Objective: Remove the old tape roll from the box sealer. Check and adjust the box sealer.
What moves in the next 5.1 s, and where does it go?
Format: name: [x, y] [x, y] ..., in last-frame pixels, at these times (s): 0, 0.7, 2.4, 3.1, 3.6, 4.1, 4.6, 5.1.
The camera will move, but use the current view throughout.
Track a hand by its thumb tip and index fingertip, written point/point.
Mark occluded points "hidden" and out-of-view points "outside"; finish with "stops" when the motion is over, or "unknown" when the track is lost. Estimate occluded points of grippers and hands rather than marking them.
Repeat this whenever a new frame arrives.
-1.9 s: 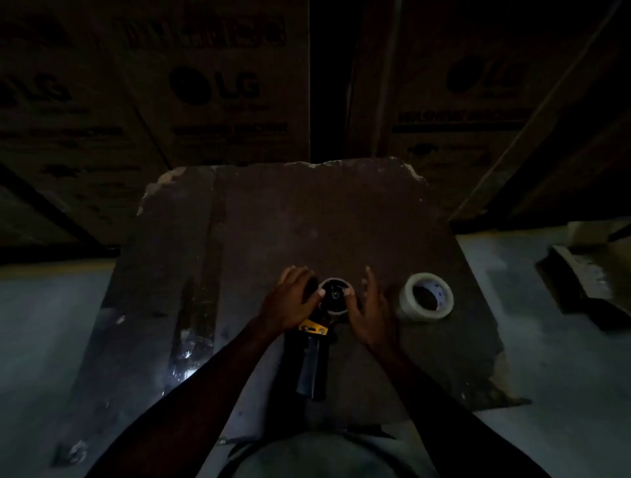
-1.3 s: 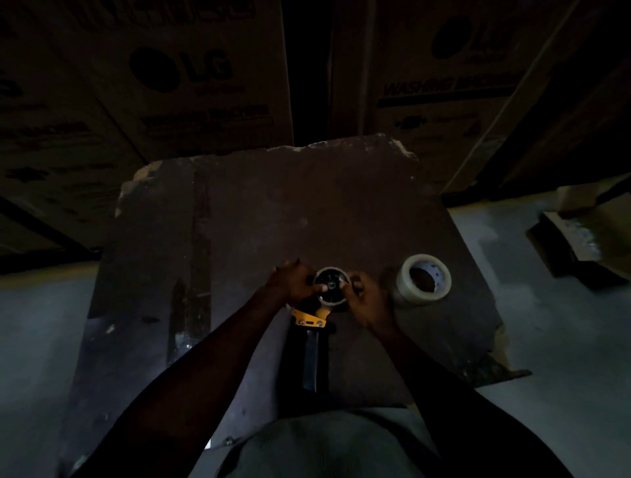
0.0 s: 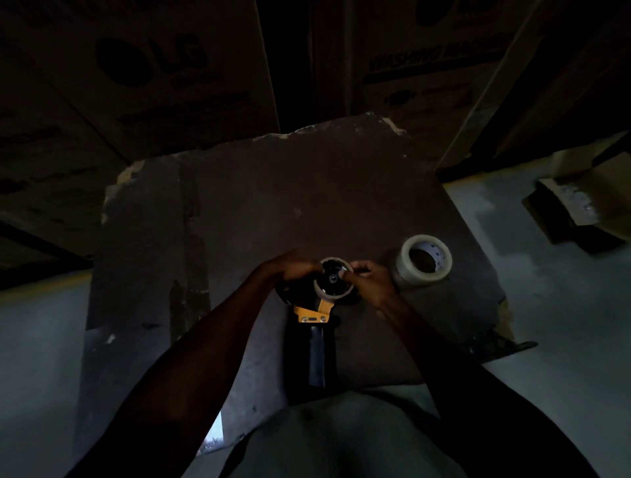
yellow and black tape dispenser: [314, 312] [316, 312] [330, 311] stops
nearly empty old tape roll: [333, 278] [335, 275] [362, 277] [431, 312] [477, 336] stops
left hand: [321, 270]/[321, 272] [318, 268]/[316, 277] [340, 261]/[337, 259] [324, 282]/[316, 271] [306, 301]/[299, 287] [290, 323]/[276, 315] [296, 327]/[282, 320] [293, 317]/[279, 309]
right hand: [340, 274]/[346, 269] [347, 266]/[348, 265] [379, 271]/[376, 272] unknown

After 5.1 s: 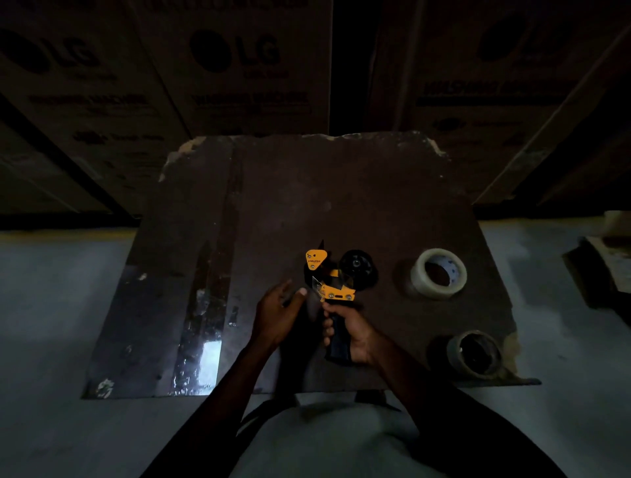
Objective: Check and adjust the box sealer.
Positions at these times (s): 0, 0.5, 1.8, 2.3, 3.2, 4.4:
yellow and black tape dispenser: [337, 291] [349, 228] outside outside outside [331, 233]
left hand: [303, 291]/[292, 283] [311, 215]/[314, 238] outside outside outside [293, 245]/[297, 238]
right hand: [321, 307]/[324, 315] [328, 249]/[336, 257] [340, 9]/[335, 14] outside outside [317, 254]/[323, 261]

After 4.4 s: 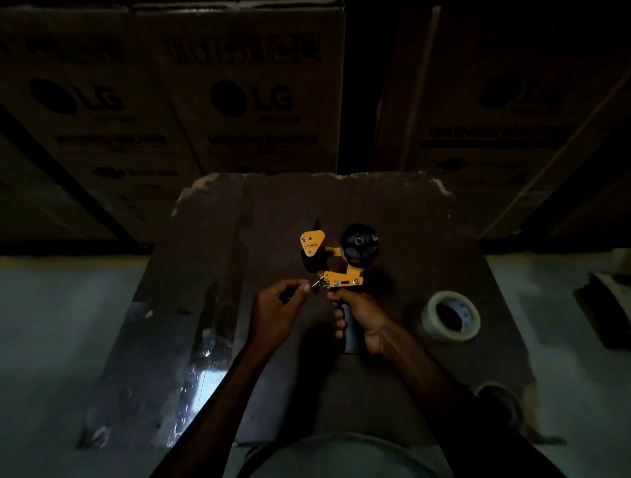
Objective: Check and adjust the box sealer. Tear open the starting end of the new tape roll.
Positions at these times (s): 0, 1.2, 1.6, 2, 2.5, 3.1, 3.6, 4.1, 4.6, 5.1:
yellow and black tape dispenser: [342, 276] [346, 323] stops
full clear tape roll: [451, 316] [451, 316] [451, 316] [451, 316] [464, 315] [471, 314] [491, 313] [494, 264] [447, 229] [417, 213]
left hand: [305, 289]/[309, 283] [334, 307]/[336, 299] [374, 301]/[365, 281] [422, 302]/[411, 278] [445, 323]/[437, 310] [454, 318]/[449, 304] [480, 301]/[448, 281] [477, 269]/[473, 251] [432, 219]/[432, 206] [407, 204]/[411, 206]
right hand: [329, 298]/[335, 306] [361, 332]/[370, 333] [392, 307]/[414, 280] [438, 303]/[459, 279] [457, 328]/[479, 295] [473, 334]/[464, 319] [490, 296]/[480, 304] [493, 240]/[473, 253] [444, 231]/[448, 207] [418, 225]/[429, 177]

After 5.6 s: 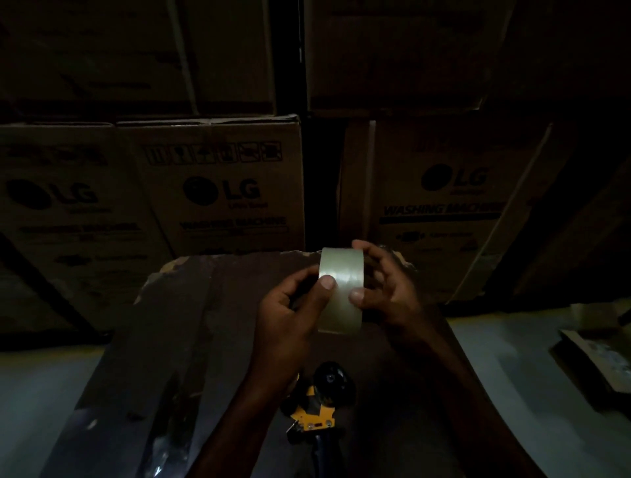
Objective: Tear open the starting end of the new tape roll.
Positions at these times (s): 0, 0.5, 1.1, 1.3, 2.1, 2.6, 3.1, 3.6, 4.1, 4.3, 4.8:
full clear tape roll: [340, 290] [352, 279] [361, 275] [363, 275] [365, 283] [360, 289] [355, 289] [362, 288] [368, 294] [369, 296] [353, 302]
left hand: [335, 280]/[334, 270] [342, 278]/[327, 246] [342, 265]/[341, 243] [349, 273]/[336, 243] [344, 275]/[334, 236] [342, 277]/[335, 248] [348, 276]/[343, 253] [362, 266]/[359, 252] [351, 267]/[355, 259] [343, 263]/[352, 256] [319, 263]/[322, 256]
right hand: [352, 295]/[353, 244] [360, 262]/[352, 241] [357, 302]/[357, 233] [360, 274]/[355, 235] [355, 286]/[357, 240] [351, 280]/[348, 246] [345, 295]/[339, 253] [352, 291]/[341, 254] [355, 305]/[346, 257] [365, 307]/[343, 260] [340, 313]/[341, 272]

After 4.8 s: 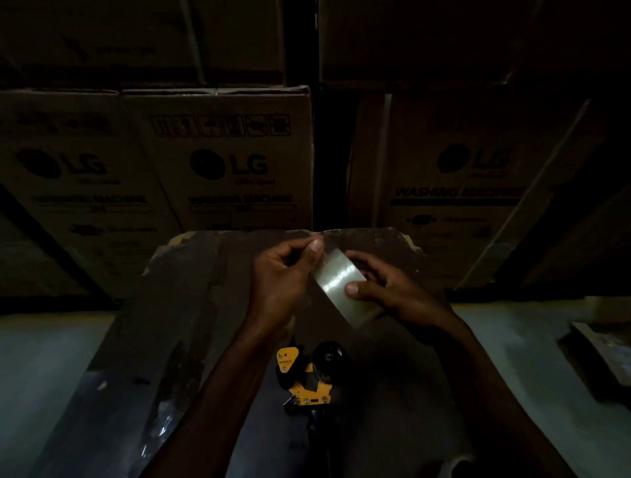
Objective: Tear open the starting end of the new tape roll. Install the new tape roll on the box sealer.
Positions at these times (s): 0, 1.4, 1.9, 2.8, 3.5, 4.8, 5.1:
full clear tape roll: [347, 288] [334, 344] [326, 351] [329, 351] [330, 353] stops
left hand: [319, 245]/[323, 237] [286, 360]/[289, 353] [281, 374]/[285, 368] [317, 345]/[315, 345] [312, 355]/[315, 356] [317, 357]/[312, 361] [315, 356]/[314, 350]
right hand: [338, 296]/[343, 254] [332, 375]/[333, 313] [324, 383]/[325, 319] [327, 385]/[330, 318] [347, 353]/[342, 352] [345, 356]/[339, 356] [346, 355]/[342, 359]

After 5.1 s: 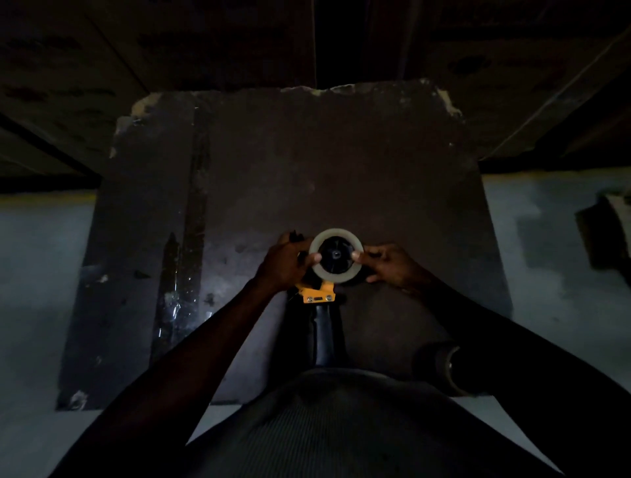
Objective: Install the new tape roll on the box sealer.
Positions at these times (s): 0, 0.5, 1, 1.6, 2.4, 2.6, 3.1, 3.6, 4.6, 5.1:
full clear tape roll: [336, 255] [334, 258] [334, 258] [332, 261] [333, 264] [329, 263] stops
left hand: [319, 253]/[319, 244] [305, 272]/[301, 261] [308, 274]/[297, 268] [295, 285]/[295, 282] [280, 298]/[282, 292] [262, 303]/[265, 297] [252, 275]/[253, 274] [270, 262]/[274, 257] [280, 266]/[282, 264] [280, 266]/[280, 264]
right hand: [354, 253]/[350, 254] [353, 254]/[349, 256] [351, 256]/[348, 258] [340, 290]/[342, 310] [308, 318]/[308, 324] [310, 317]/[307, 324] [311, 318]/[308, 325] [312, 317]/[308, 324] [309, 325]/[329, 298] [288, 302]/[294, 290]

